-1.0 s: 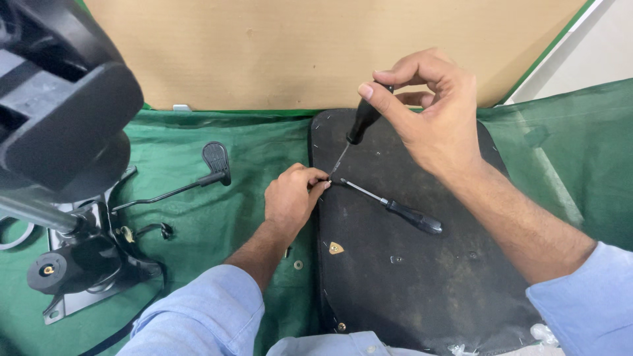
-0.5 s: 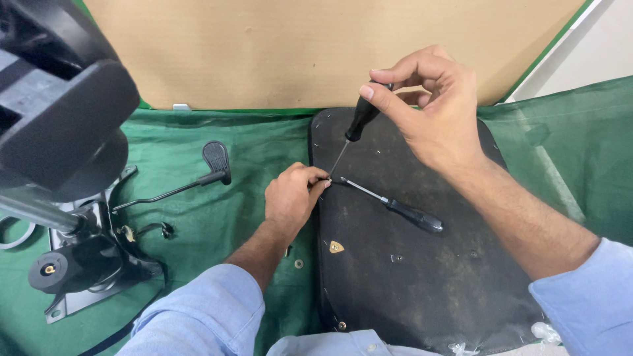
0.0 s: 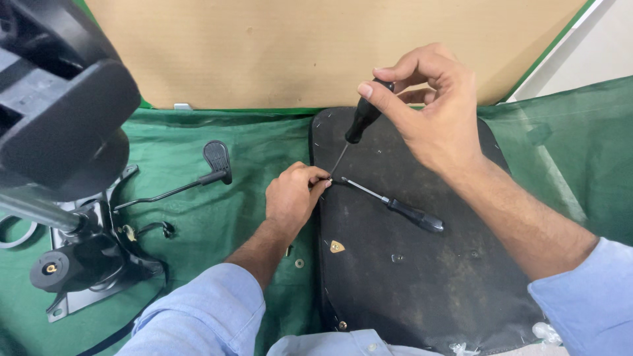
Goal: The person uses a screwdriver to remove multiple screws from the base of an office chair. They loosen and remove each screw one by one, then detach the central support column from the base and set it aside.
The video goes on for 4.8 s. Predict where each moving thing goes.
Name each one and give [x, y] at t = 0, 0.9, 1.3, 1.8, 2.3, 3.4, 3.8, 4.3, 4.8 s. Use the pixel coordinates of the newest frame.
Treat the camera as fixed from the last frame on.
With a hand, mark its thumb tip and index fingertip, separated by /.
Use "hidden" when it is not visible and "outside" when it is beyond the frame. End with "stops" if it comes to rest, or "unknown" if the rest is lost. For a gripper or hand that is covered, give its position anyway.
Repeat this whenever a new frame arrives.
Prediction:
right hand: [366, 91]/[378, 78] [369, 94]/[387, 89] [369, 89]/[387, 83] [369, 84]/[373, 72] [372, 83]/[380, 76] [371, 83]/[372, 67] [372, 76]/[374, 68] [368, 77]/[377, 74] [369, 79]/[368, 68]

